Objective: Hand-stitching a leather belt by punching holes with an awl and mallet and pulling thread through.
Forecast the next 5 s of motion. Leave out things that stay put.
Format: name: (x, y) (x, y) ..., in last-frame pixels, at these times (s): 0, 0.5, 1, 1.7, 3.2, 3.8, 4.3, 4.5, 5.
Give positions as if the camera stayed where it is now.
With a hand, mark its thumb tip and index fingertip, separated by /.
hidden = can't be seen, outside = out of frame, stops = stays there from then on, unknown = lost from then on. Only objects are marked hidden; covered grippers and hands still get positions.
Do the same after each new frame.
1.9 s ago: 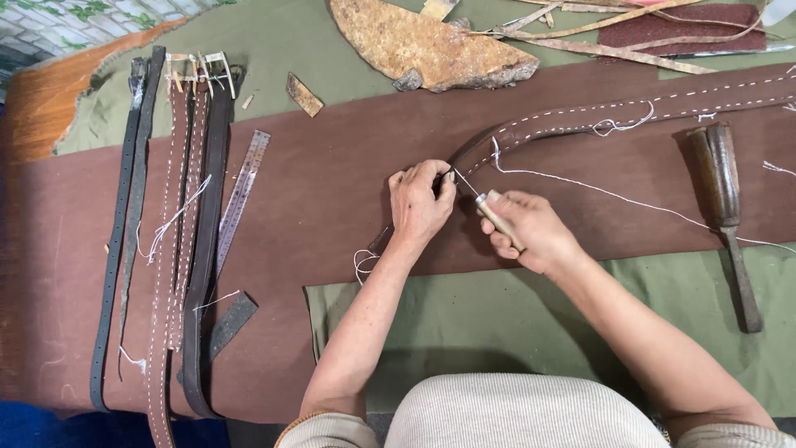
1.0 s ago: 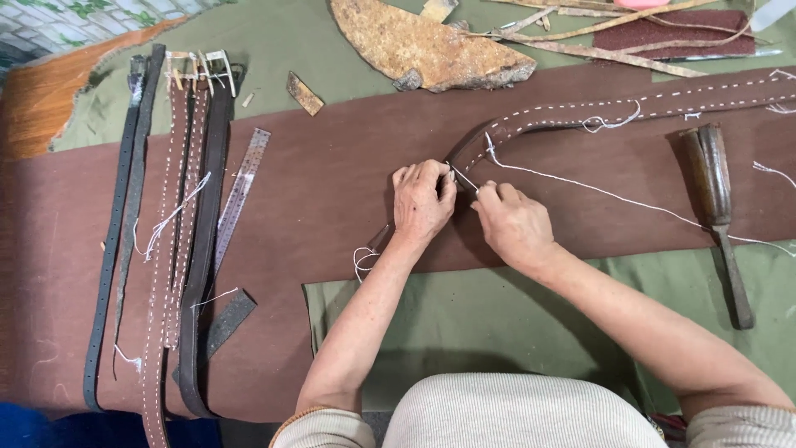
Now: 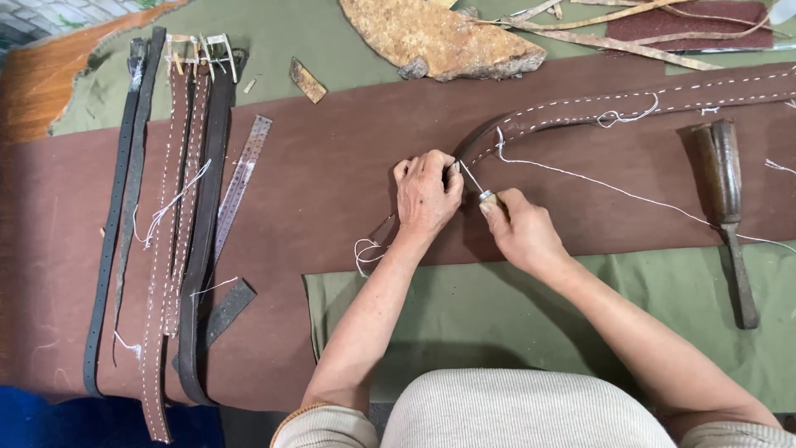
wooden-handled awl: (488, 198) (523, 210) (500, 194) (488, 187) hidden hidden (452, 131) (449, 138) (448, 144)
dark mallet with thin handle: (725, 204) (725, 204) (725, 204) (725, 204) (725, 204) (725, 204) (721, 196) (697, 165) (479, 119)
left hand: (453, 170)/(449, 165) (449, 167)/(448, 161) (441, 169)/(443, 164) (434, 170)/(437, 172) (432, 178)/(432, 174) (455, 169)/(444, 179) (463, 150)/(455, 140) (462, 153)/(451, 134) (458, 150)/(453, 152)
right hand: (486, 208)/(493, 209) (528, 222)/(519, 222) (498, 206)/(501, 192) (488, 196)/(490, 184) (438, 158)/(446, 163) (382, 124)/(397, 122) (701, 200)/(747, 179) (681, 174)/(712, 138) (483, 143)/(466, 79)

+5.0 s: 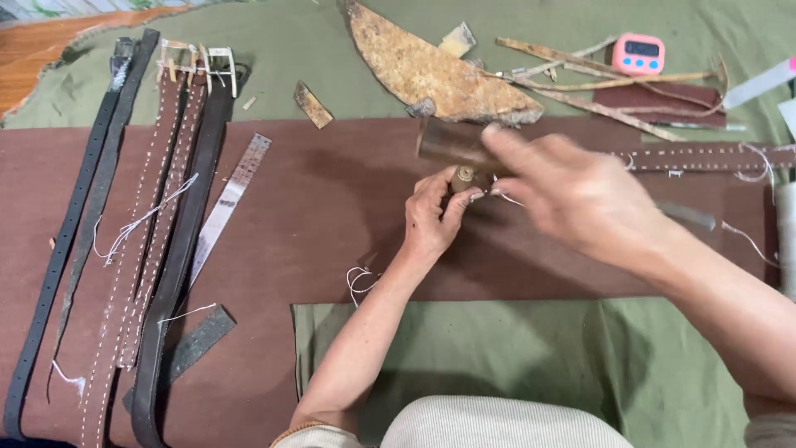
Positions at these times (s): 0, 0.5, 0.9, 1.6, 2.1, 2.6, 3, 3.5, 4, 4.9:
wooden-handled awl: (463, 179) (463, 170) (464, 173) (460, 172) (478, 208) (495, 236) (487, 229) (492, 231) (497, 254) (497, 238)
dark mallet with thin handle: (529, 164) (590, 112) (616, 123) (699, 244) (705, 263) stops
brown leather belt with white stitching: (603, 161) (543, 150) (557, 153) (582, 154) (588, 159) (585, 156) (584, 157) (591, 157) (593, 161) (593, 163)
left hand: (473, 186)/(466, 187) (475, 185)/(470, 167) (472, 185)/(468, 166) (473, 188)/(465, 170) (475, 213)/(473, 194) (450, 207)/(440, 194) (447, 207)/(440, 199) (456, 210)/(454, 202) stops
right hand: (513, 184)/(505, 124) (564, 156)/(591, 67) (574, 154)/(611, 80) (679, 249)/(703, 225) (485, 211)/(483, 192) (494, 228)/(479, 240) (490, 250)/(499, 226) (490, 240)/(489, 225) (498, 235)/(483, 247) (490, 248)/(502, 229)

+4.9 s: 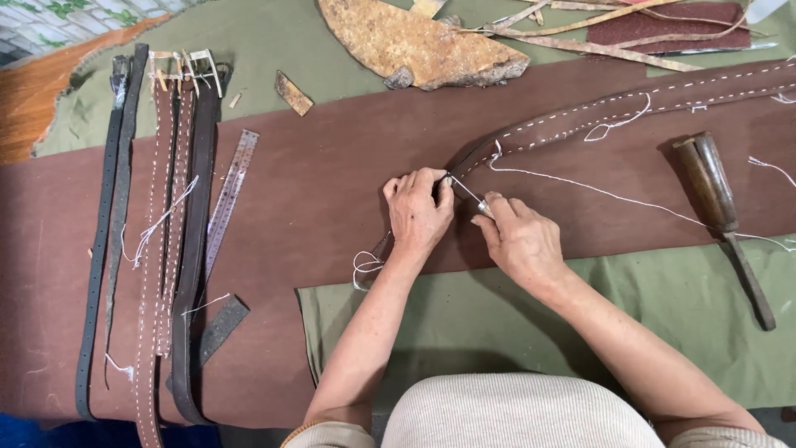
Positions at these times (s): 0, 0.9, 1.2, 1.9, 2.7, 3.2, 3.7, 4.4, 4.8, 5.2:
wooden-handled awl: (485, 209) (480, 220) (476, 223) outside outside (671, 113) (509, 194) (536, 203) (552, 208) (567, 213)
brown leather belt with white stitching: (580, 118) (576, 116) (578, 118) (597, 119) (601, 119) (634, 148) (648, 151) (642, 145) (643, 149) (645, 152)
long white thread: (632, 202) (632, 202) (632, 202) (632, 202) (632, 202) (632, 202) (682, 217) (710, 212) (692, 229) (692, 229)
left hand: (447, 184)/(442, 180) (445, 184)/(441, 180) (447, 184)/(442, 180) (438, 186)/(437, 190) (443, 187)/(441, 193) (481, 178)/(483, 170) stops
right hand: (479, 221)/(490, 200) (477, 206)/(470, 215) (481, 206)/(462, 227) outside outside (761, 125)/(771, 111) (525, 212)/(514, 184) (747, 366)/(769, 349) (656, 231)/(667, 189) (556, 221)/(554, 196)

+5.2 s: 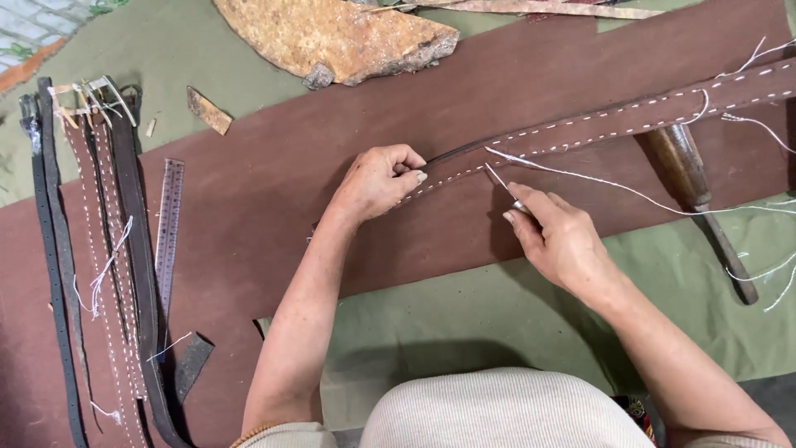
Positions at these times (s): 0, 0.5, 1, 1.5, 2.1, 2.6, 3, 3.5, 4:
wooden-handled awl: (519, 205) (520, 206) (523, 209) (533, 243) (525, 237) (520, 226) (525, 210) hidden hidden
brown leather belt with white stitching: (595, 127) (599, 128) (600, 128) (595, 132) (598, 137) (616, 146) (620, 153) (625, 169) (655, 187)
left hand: (416, 179)/(424, 172) (463, 152)/(467, 149) (468, 155)/(472, 152) (466, 167)/(471, 164) (470, 173)/(476, 168) (484, 178)/(487, 171) (490, 182)/(491, 176) (504, 197)/(505, 191) (533, 221)/(537, 215)
right hand: (507, 214)/(502, 188) (508, 214)/(500, 188) (514, 218)/(507, 192) (531, 252)/(524, 232) (523, 244)/(513, 226) (518, 231)/(511, 214) (512, 221)/(517, 207) (514, 228)/(516, 209) (558, 205)/(557, 205)

